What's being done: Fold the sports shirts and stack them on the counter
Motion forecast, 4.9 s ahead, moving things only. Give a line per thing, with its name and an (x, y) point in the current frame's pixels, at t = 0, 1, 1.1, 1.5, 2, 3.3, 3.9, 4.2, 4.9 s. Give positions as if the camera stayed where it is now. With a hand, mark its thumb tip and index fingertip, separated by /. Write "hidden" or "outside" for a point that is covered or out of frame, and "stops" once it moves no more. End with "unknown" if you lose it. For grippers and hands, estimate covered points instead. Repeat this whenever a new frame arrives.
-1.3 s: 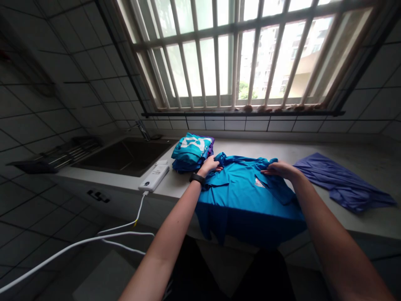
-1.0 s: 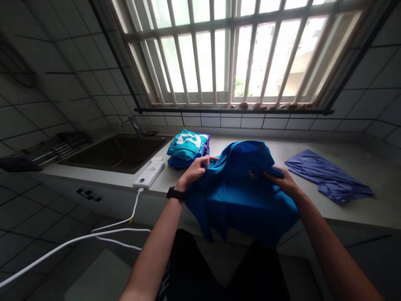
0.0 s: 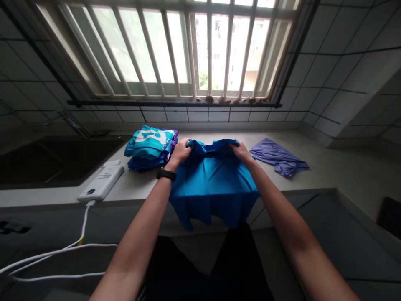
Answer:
right hand: (228, 145)/(224, 146) (241, 154)/(235, 153) (246, 165)/(242, 163) (254, 190)/(245, 182) (263, 191)/(259, 194) unknown

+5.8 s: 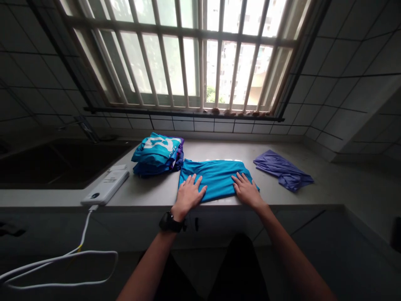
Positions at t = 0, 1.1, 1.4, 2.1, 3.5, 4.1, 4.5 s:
blue sports shirt: (217, 180) (213, 194) (215, 185) (211, 192) (153, 148) stops
purple sports shirt: (283, 170) (283, 170) (283, 170) (283, 170) (283, 170) (282, 168) (259, 161)
left hand: (205, 187)/(202, 178) (180, 210)/(193, 206) (191, 179)/(193, 166) (198, 212)/(206, 192) (177, 169)/(173, 159) (194, 186)/(191, 182) (194, 187)/(190, 183)
right hand: (234, 184)/(230, 176) (231, 214)/(222, 209) (241, 183)/(241, 175) (226, 194)/(230, 180) unknown

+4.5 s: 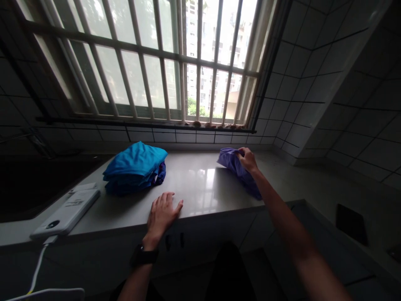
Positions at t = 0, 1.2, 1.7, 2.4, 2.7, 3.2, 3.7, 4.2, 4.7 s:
purple sports shirt: (239, 169) (208, 181) (205, 185) (202, 190) (202, 192) (205, 197) (203, 202) (189, 247) (182, 237)
left hand: (179, 200)/(174, 196) (181, 202)/(176, 197) (181, 202)/(176, 196) (181, 203)/(176, 196) (179, 201)/(175, 194) (186, 193)/(190, 181) (184, 206)/(185, 203) (177, 200)/(179, 191) (183, 213)/(179, 209)
right hand: (236, 153)/(235, 153) (214, 125)/(214, 129) unknown

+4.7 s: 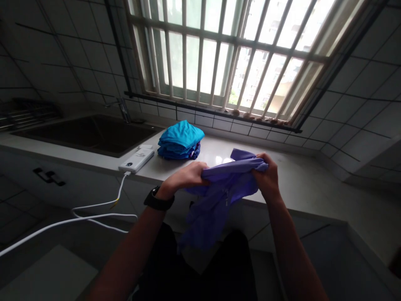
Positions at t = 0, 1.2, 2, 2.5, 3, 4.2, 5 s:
purple sports shirt: (219, 191) (225, 195) (223, 200) (206, 182) (219, 184) (225, 186) (223, 190)
left hand: (212, 183)/(209, 179) (190, 193)/(184, 189) (220, 156)/(208, 164) (213, 129)/(209, 137) (214, 153)/(210, 148) (210, 150)/(214, 145) (206, 167)/(207, 167)
right hand: (248, 166)/(254, 165) (267, 161)/(267, 156) (252, 175)/(260, 175) (224, 174)/(220, 173) (231, 167)/(233, 175) unknown

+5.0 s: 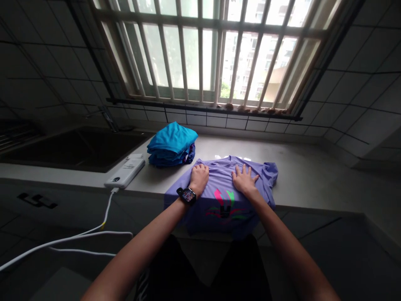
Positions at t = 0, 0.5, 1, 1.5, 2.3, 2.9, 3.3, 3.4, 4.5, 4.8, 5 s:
left hand: (203, 171)/(204, 170) (202, 171)/(204, 171) (203, 171)/(204, 170) (203, 171)/(204, 170) (203, 171)/(203, 168) (203, 170)/(203, 168) (205, 171)/(203, 167) (209, 173)/(202, 165) (220, 171)/(217, 163) stops

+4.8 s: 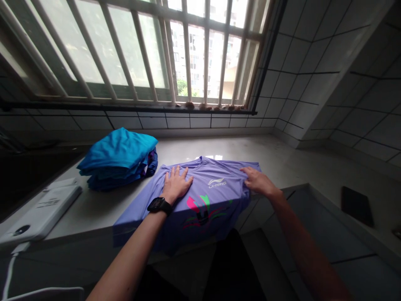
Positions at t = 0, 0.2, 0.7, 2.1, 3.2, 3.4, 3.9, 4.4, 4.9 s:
left hand: (190, 176)/(186, 168) (191, 176)/(187, 167) (190, 175)/(185, 165) (182, 173)/(181, 167) stops
right hand: (245, 181)/(236, 175) (269, 188)/(263, 190) (203, 173)/(205, 165) (227, 162)/(225, 158) (236, 175)/(235, 172) (225, 177)/(224, 168) (229, 167)/(226, 164) unknown

